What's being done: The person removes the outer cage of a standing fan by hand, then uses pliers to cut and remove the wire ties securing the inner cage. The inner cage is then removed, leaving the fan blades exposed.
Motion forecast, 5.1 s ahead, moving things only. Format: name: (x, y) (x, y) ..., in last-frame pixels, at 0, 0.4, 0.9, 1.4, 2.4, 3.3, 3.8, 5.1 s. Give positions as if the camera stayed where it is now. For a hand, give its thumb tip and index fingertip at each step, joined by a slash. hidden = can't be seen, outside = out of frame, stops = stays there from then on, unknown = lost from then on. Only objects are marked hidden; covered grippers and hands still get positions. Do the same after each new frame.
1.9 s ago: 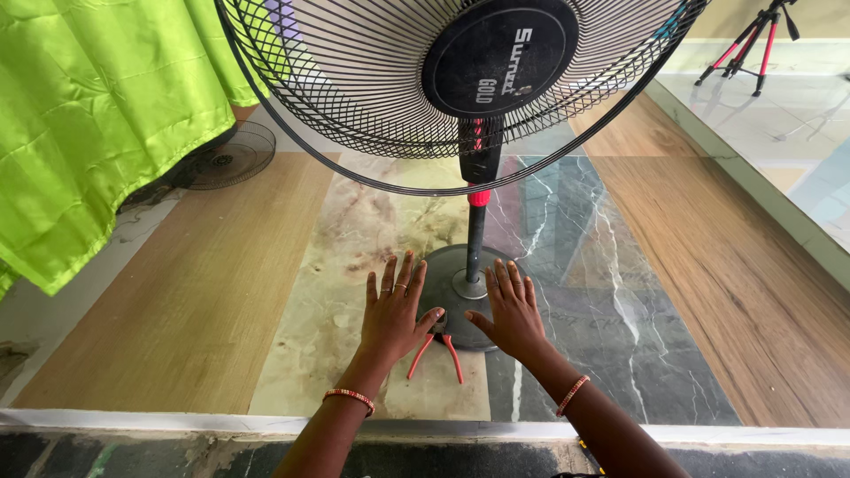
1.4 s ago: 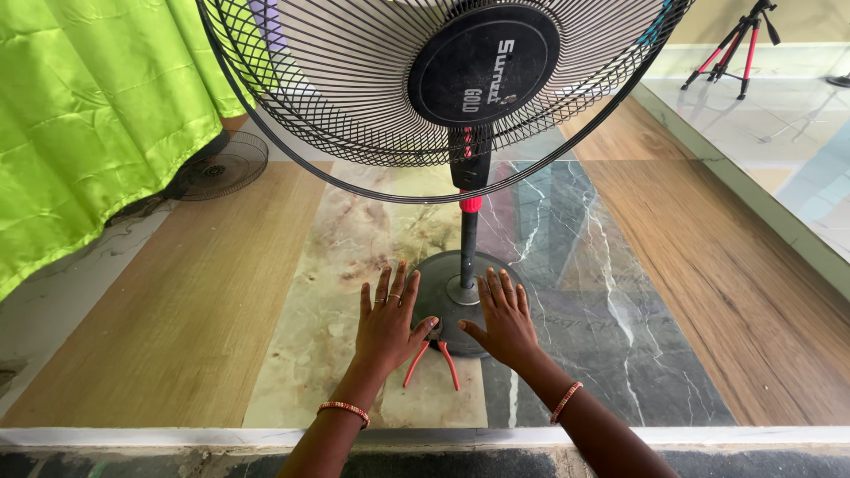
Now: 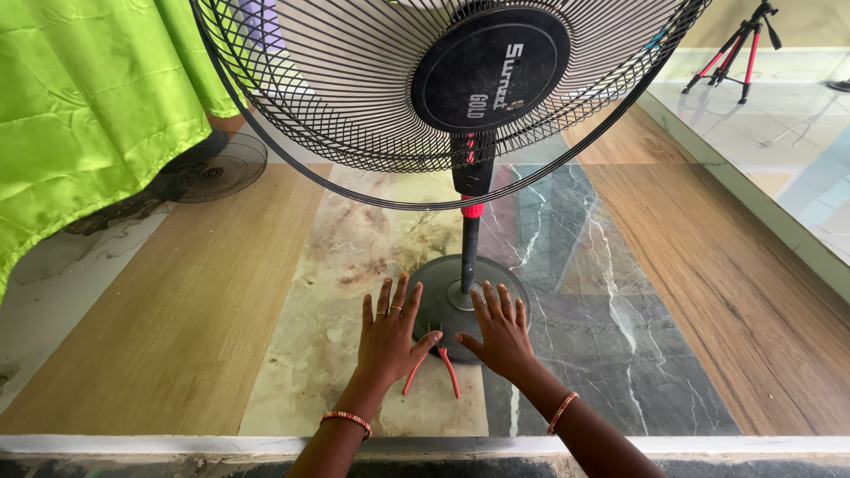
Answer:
black fan guard rim ring: (448, 33) (448, 33) (448, 33) (448, 33) (448, 33) (453, 17) (465, 15) outside
left hand: (439, 334)/(416, 282) (436, 336)/(415, 291) (444, 368)/(427, 325) (442, 380)/(424, 349) (424, 303)/(408, 279) (325, 193)/(300, 166) (281, 150)/(252, 120) (241, 103)/(214, 56)
right hand: (456, 337)/(476, 289) (458, 345)/(475, 299) (452, 373)/(468, 334) (460, 391)/(474, 357) (476, 283)/(488, 261) (541, 182)/(561, 167) (563, 156)/(587, 141) (631, 99)/(642, 67)

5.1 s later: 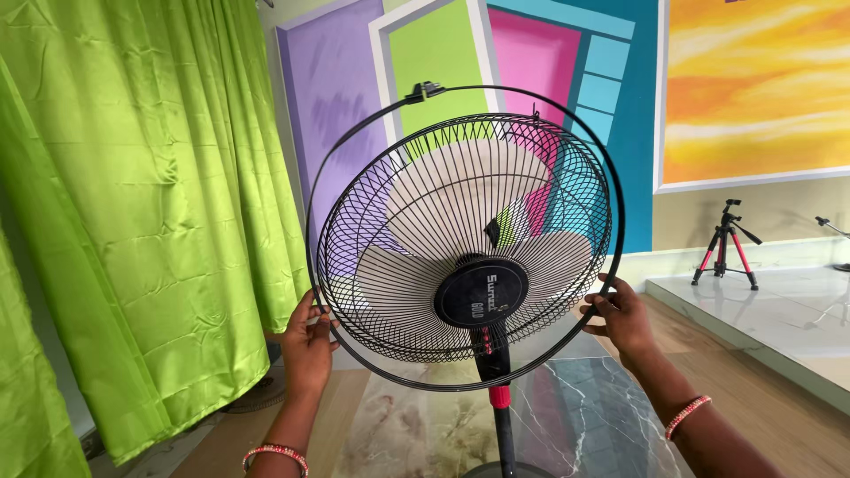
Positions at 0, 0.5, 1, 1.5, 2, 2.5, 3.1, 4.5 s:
black fan guard rim ring: (465, 238) (473, 234) (492, 225) (543, 227) (619, 280) (677, 361) (670, 438) outside
left hand: (326, 319)/(314, 292) (331, 313)/(320, 285) (340, 312)/(328, 282) (387, 315)/(374, 281) (463, 345)/(454, 306) (527, 403)/(528, 365) (556, 465)/(542, 418) outside
right hand: (598, 298)/(600, 276) (608, 296)/(609, 272) (635, 299)/(635, 273) (682, 315)/(683, 289) (745, 372)/(746, 347) (781, 451)/(775, 436) outside outside

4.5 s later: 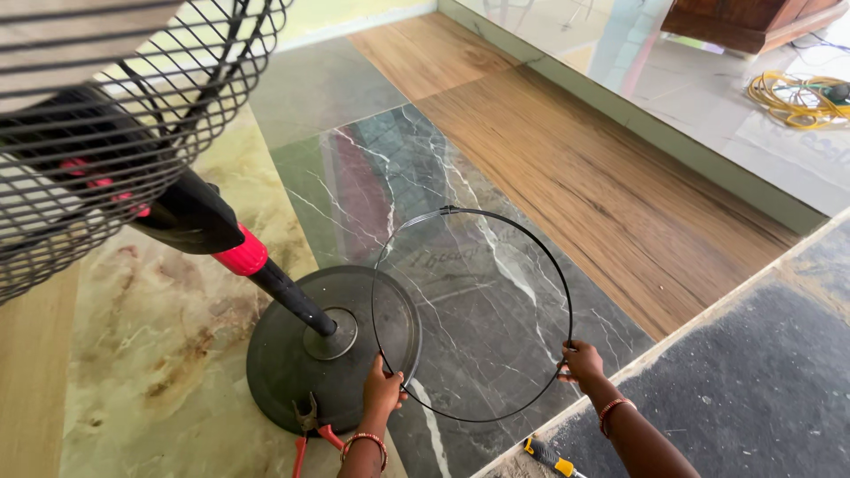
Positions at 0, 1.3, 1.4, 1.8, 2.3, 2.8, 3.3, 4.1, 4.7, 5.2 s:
black fan guard rim ring: (471, 315) (446, 328) stops
red-handled pliers: (313, 432) (313, 432) (313, 432) (313, 432) (313, 432) (322, 445) (326, 449) (286, 412) (250, 359) (366, 111)
left hand: (400, 374)/(382, 349) (348, 404)/(339, 386) (330, 417)/(322, 401) (308, 458)/(282, 446) outside/(291, 461) outside outside (263, 410)/(293, 409) (249, 444)/(276, 426) unknown
right hand: (560, 343)/(560, 337) (513, 359)/(518, 341) (496, 361)/(498, 342) (395, 438)/(388, 407) outside/(330, 452) (342, 470)/(341, 451) (337, 466)/(345, 454) (259, 469)/(262, 466) outside (351, 310)/(351, 212)

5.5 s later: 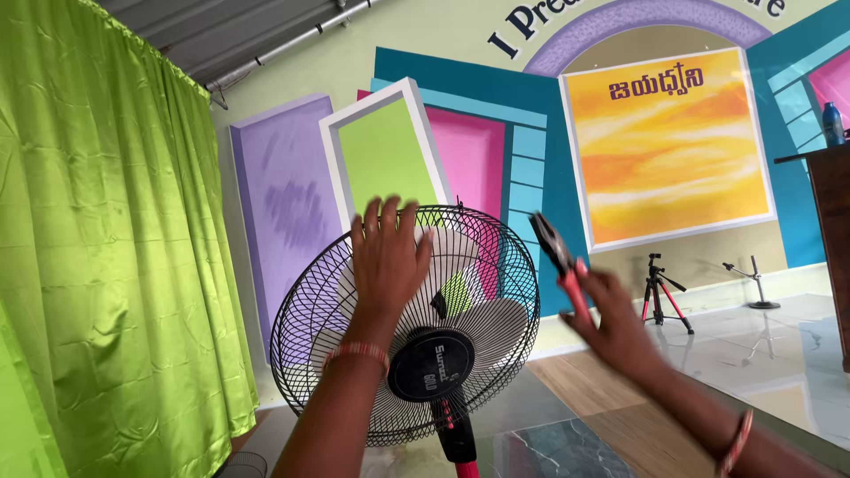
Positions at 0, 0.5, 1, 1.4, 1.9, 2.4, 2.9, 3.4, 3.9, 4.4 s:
red-handled pliers: (566, 272) (547, 225) (530, 210) (522, 210) (512, 211) (512, 216) (512, 223) (511, 236) (505, 240) (519, 243)
left hand: (428, 231)/(410, 202) (417, 233)/(396, 217) (414, 240)/(392, 223) (415, 242)/(391, 223) (415, 242)/(388, 223) (414, 243)/(389, 223) (411, 243)/(384, 223) (402, 244)/(378, 227) stops
right hand: (563, 316)/(571, 269) (568, 265)/(550, 228) (559, 243)/(537, 212) (552, 245)/(528, 209) (542, 243)/(519, 203) (529, 245)/(521, 206) (528, 248)/(521, 215) (519, 253)/(512, 234) (508, 262)/(509, 231) (543, 275)/(526, 228)

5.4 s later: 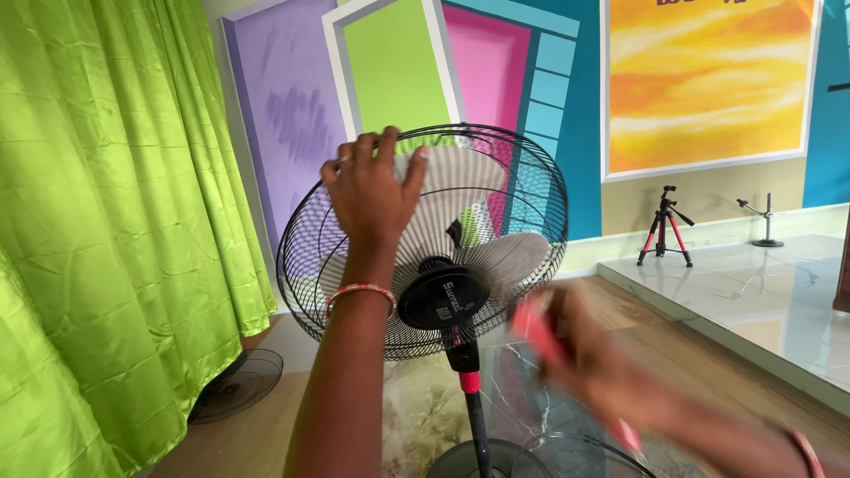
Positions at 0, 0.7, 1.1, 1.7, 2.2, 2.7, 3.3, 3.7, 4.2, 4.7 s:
red-handled pliers: (545, 339) (582, 171) (561, 157) (552, 165) (557, 163) (561, 142) (553, 111) (544, 112) (544, 120) (549, 148)
right hand: (534, 361)/(532, 313) (588, 201)/(607, 142) (567, 185)/(587, 111) (556, 192)/(567, 166) (566, 186)/(577, 168) (571, 172)/(574, 149) (562, 132)/(564, 112) (556, 129)/(562, 111) (544, 131)/(583, 99) (564, 144)/(552, 119)

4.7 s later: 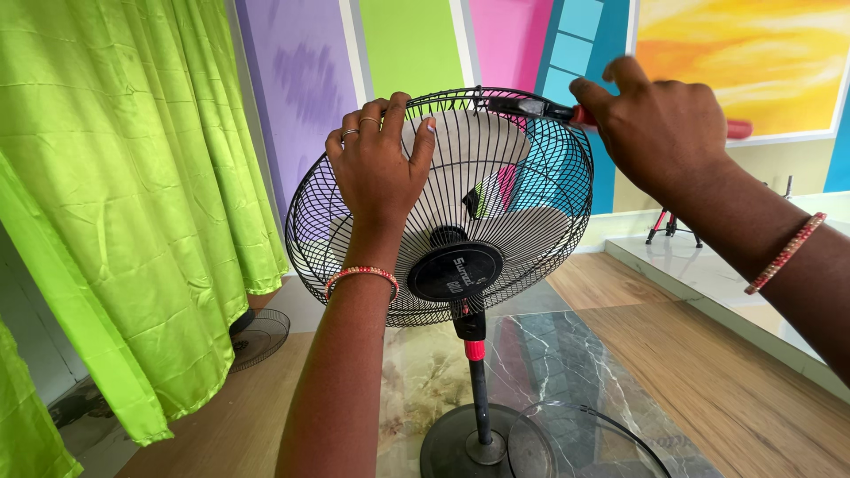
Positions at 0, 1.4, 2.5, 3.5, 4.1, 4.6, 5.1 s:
red-handled pliers: (578, 116) (651, 102) (586, 100) (565, 64) (578, 86) (561, 120) (551, 158)
right hand: (596, 111)/(583, 83) (639, 104)/(643, 112) (578, 134)/(597, 105) (577, 85)/(586, 72) (578, 87)/(608, 50) (550, 150)/(570, 141) (533, 171)/(552, 177)

